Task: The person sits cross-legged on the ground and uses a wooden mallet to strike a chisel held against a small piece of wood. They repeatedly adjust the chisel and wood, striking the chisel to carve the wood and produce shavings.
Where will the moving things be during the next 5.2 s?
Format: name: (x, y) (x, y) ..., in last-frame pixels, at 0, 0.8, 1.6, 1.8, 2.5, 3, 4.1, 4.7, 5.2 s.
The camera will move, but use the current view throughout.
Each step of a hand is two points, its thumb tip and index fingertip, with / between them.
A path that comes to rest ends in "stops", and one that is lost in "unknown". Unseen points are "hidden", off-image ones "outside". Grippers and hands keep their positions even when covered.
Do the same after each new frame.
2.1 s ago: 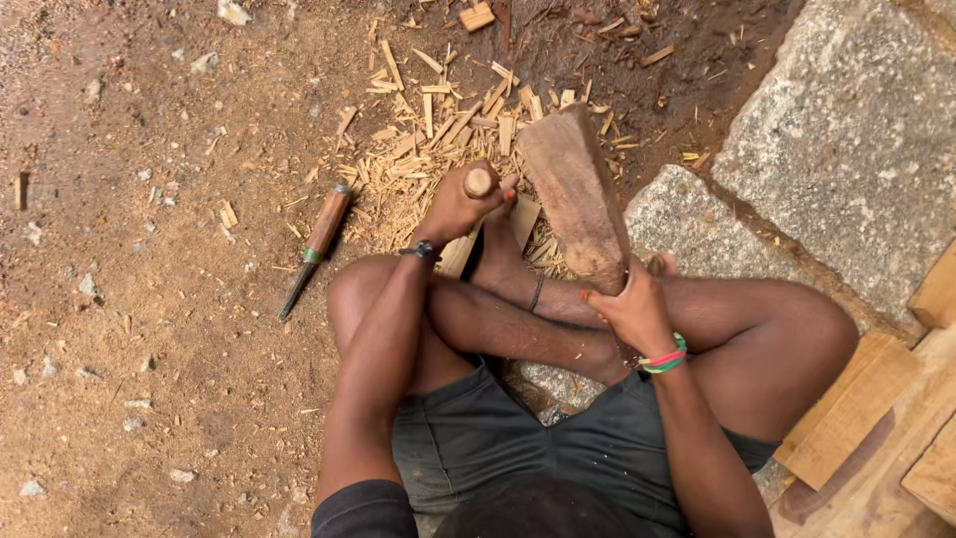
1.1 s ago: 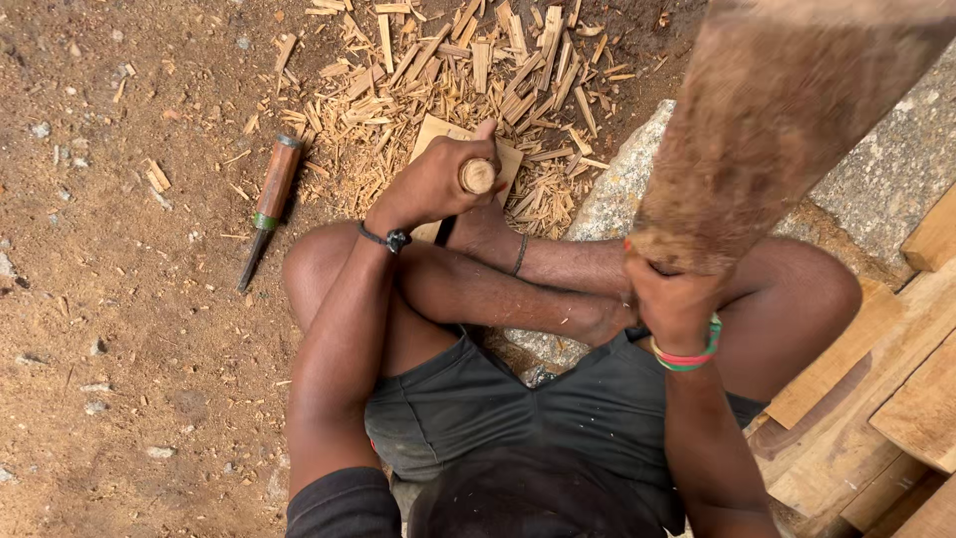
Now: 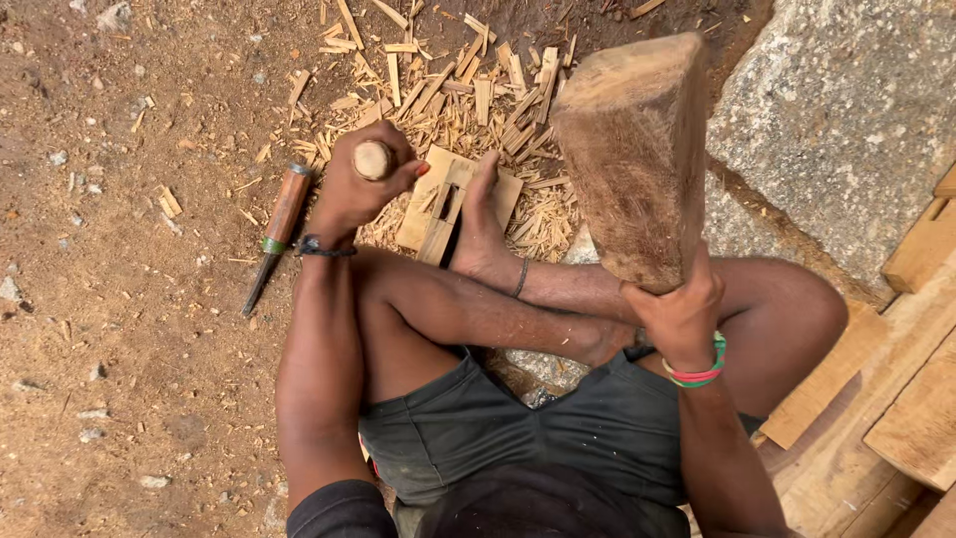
wooden mallet: (639, 164) (670, 130) (501, 192) (509, 171) (546, 161) (611, 141) (734, 92) (514, 174) (543, 177)
wide flat-blade chisel: (373, 161) (460, 177) hidden hidden (466, 203) (290, 133) (466, 171) (463, 187) (460, 202)
left hand: (426, 169)/(407, 166) (486, 197)/(472, 185) (470, 210)/(472, 183) (474, 206)/(477, 173) (497, 201)/(484, 195) (355, 120)/(343, 133) (497, 191)/(481, 179) (504, 201)/(505, 173) (490, 203)/(490, 176)
right hand: (625, 273)/(665, 230) (605, 251)/(636, 212) (587, 284)/(628, 244) (573, 277)/(616, 233) (562, 263)/(571, 239) (588, 233)/(589, 227) (635, 225)/(672, 191) (576, 313)/(623, 259) (600, 326)/(642, 280)

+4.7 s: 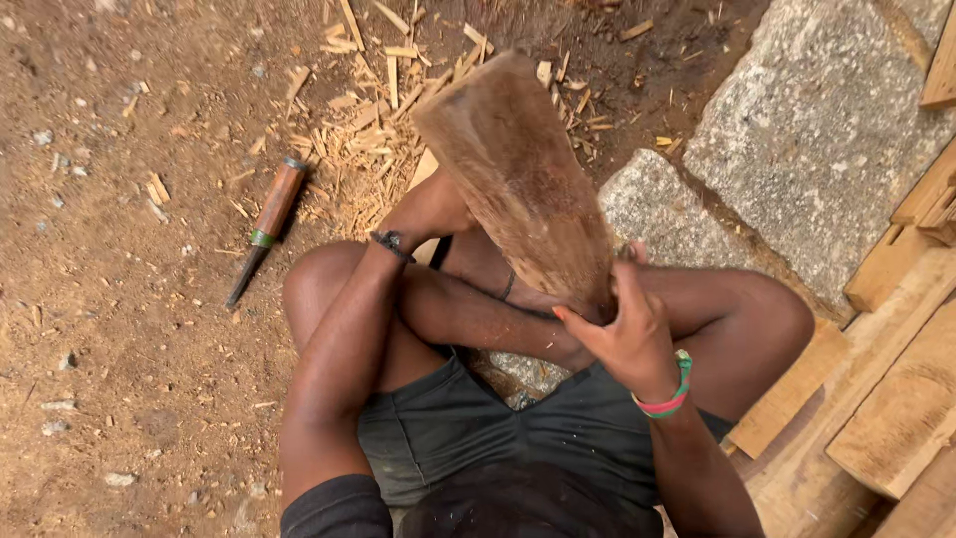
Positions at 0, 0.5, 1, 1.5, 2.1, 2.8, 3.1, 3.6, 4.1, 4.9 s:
wooden mallet: (520, 182) (546, 187) (500, 222) (505, 211) (556, 166) (545, 179) (546, 181) (541, 173) (559, 197) (804, 194)
wide flat-blade chisel: (475, 187) (473, 199) hidden hidden (323, 93) (329, 143) stops
narrow chisel with green band: (267, 230) (267, 230) (267, 230) (267, 230) (267, 230) (267, 230) (260, 220) (204, 151) (487, 166) (437, 162)
left hand: (504, 210)/(507, 184) (491, 209)/(492, 186) (481, 224)/(480, 188) (482, 216)/(483, 193) (365, 96)/(333, 89) (281, 148)/(241, 108) (301, 225)/(265, 192) (297, 139)/(292, 119) (525, 175)/(505, 140) (496, 171)/(477, 140)
right hand: (566, 313)/(611, 266) (587, 326)/(627, 285) (573, 321)/(603, 273) (576, 300)/(601, 259) (573, 242)/(577, 232) (570, 244)/(575, 238) (569, 247)/(574, 240) (565, 236)/(571, 231) (569, 238)/(576, 232) (625, 362)/(632, 312)

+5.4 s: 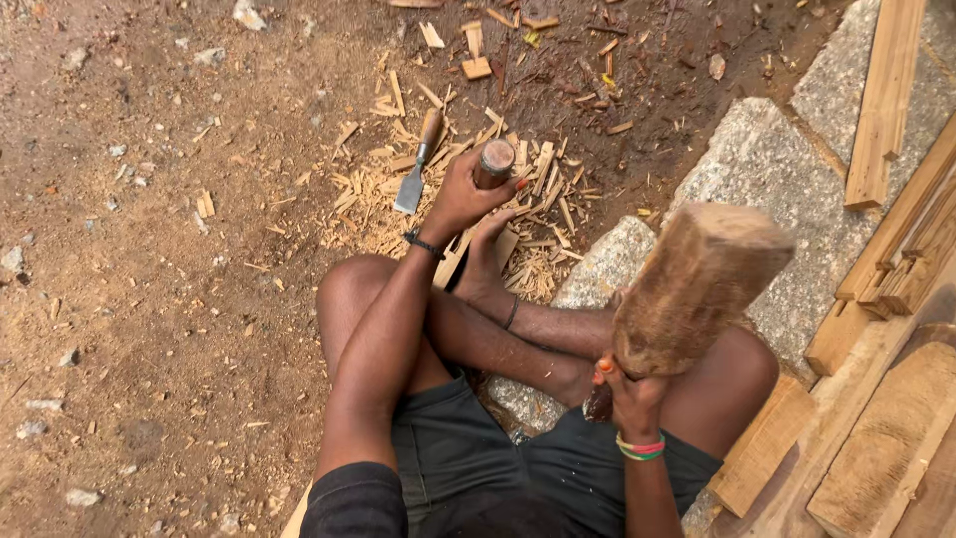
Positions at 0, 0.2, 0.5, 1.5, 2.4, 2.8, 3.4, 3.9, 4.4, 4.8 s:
wooden mallet: (695, 291) (718, 296) (669, 311) (728, 303) (758, 302) (643, 229) (606, 208) (724, 193) (586, 269) (717, 284)
narrow chisel with green band: (490, 170) (497, 176) (504, 186) (514, 176) (545, 216) (537, 216) (523, 219) (523, 209) (511, 179) (455, 173)
left hand: (522, 186)/(510, 167) (528, 194)/(519, 175) (534, 207)/(529, 174) (548, 198)/(529, 157) (558, 237)/(557, 204) (547, 234)/(546, 206) (544, 232)/(547, 192) (538, 229)/(538, 201) (526, 202)/(515, 179) (491, 180)/(475, 174)
right hand: (601, 357)/(609, 358) (616, 364)/(629, 354) (598, 381)/(614, 372) (630, 368)/(644, 363) (643, 364)/(658, 355) (634, 303)/(663, 292) (623, 294)/(674, 256) (627, 279)/(675, 252) (603, 352)/(639, 313) (644, 356)/(662, 351)

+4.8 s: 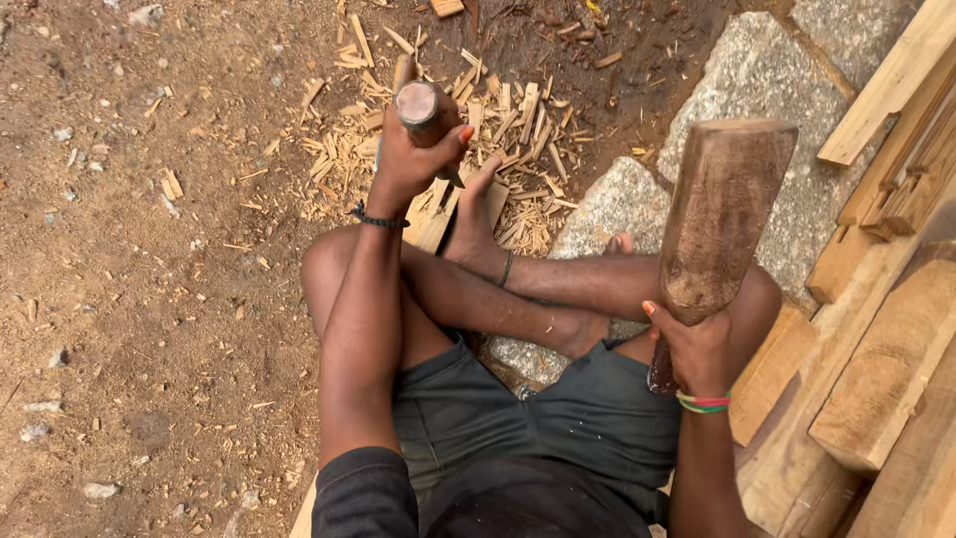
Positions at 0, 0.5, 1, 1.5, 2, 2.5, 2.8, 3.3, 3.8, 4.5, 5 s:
wooden mallet: (720, 221) (661, 227) (816, 189) (765, 122) (652, 134) (619, 180) (563, 205) (594, 226) (544, 224) (617, 178) (614, 187)
narrow chisel with green band: (426, 124) (433, 102) (498, 154) (503, 166) (488, 160) (475, 149) (436, 142) (357, 128) (439, 127) (468, 149) (414, 109)
left hand: (471, 131)/(454, 126) (470, 105)/(457, 104) (515, 174)/(509, 142) (516, 185)/(515, 150) (516, 175)/(503, 159) (507, 183)/(500, 149) (504, 190)/(499, 165) (375, 103)/(368, 108) (479, 134)/(460, 118) (512, 159)/(492, 135) (446, 126)/(432, 108)
right hand: (647, 303)/(665, 296) (623, 314)/(656, 286) (654, 248)/(680, 237) (634, 220)/(666, 208) (617, 241)/(682, 204) (629, 277)/(673, 236) (606, 280)/(645, 243) (603, 304)/(637, 274) (574, 286)/(593, 255) (586, 259)/(587, 267) (587, 262)/(583, 267)

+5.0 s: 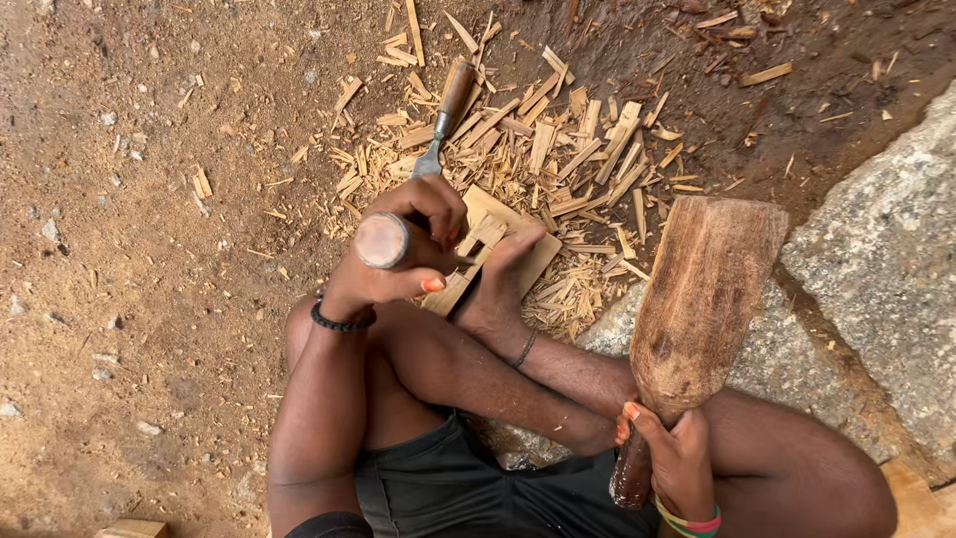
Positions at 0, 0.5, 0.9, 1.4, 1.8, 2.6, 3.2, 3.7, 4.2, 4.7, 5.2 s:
wooden mallet: (702, 306) (689, 302) (658, 332) (651, 317) (630, 322) outside (633, 381) outside (642, 367) (575, 339) (562, 363)
narrow chisel with green band: (400, 247) (415, 255) (455, 319) (515, 341) (541, 329) (516, 308) (515, 319) (496, 292) (490, 264) (455, 244) (468, 268)
left hand: (439, 284)/(434, 233) (403, 302)/(415, 219) (445, 435)/(480, 317) (538, 431)/(512, 360) (534, 398)/(547, 353) (534, 376)/(522, 335) (523, 379)/(524, 335) (523, 359)/(509, 323) (503, 324)/(501, 292) (491, 292)/(493, 271) (494, 304)/(501, 275)
right hand: (635, 406)/(630, 405) (629, 407)/(631, 402) (620, 429)/(646, 394) (616, 419)/(643, 383) (606, 425)/(643, 381) outside/(748, 528) (632, 481)/(692, 465) outside (650, 481)/(734, 469) (641, 436)/(701, 405) (691, 422)/(717, 418)

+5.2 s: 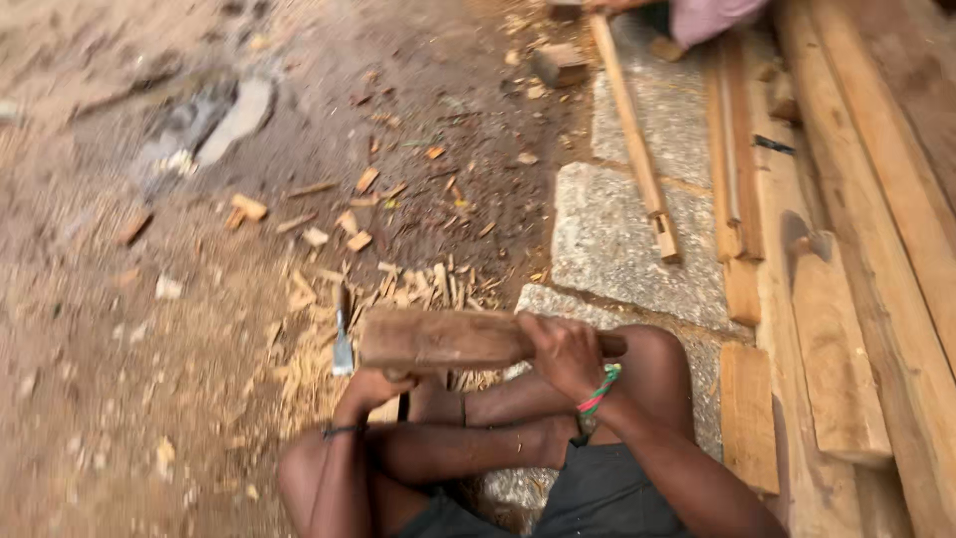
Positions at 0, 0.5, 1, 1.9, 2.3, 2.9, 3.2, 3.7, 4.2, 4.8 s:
wooden mallet: (448, 339) (440, 312) (441, 314) (463, 300) (472, 300) (470, 299) (474, 302) (474, 305) (478, 310) (471, 310)
wide flat-blade chisel: (342, 329) (342, 329) (342, 329) (342, 329) (342, 329) (342, 329) (342, 329) (355, 312) (368, 325) (326, 292)
narrow chisel with green band: (396, 375) (414, 357) (408, 351) (409, 410) (429, 326) (271, 400) (280, 423) (310, 410) stops
left hand: (419, 379)/(416, 360) (421, 365)/(415, 342) (419, 333)/(407, 334) (418, 391)/(406, 388) (445, 322)/(421, 313) (294, 353)/(277, 347) (301, 369)/(287, 365) (369, 312)/(346, 299) (377, 319)/(350, 313) (335, 279)/(332, 277)
right hand: (533, 340)/(524, 314) (505, 352)/(509, 314) (493, 356)/(504, 327) (502, 334)/(515, 307) (507, 333)/(516, 302) (506, 331)/(517, 304) (507, 332)/(516, 303) (507, 337)/(517, 305) (513, 341)/(521, 305) (506, 342)/(518, 313)

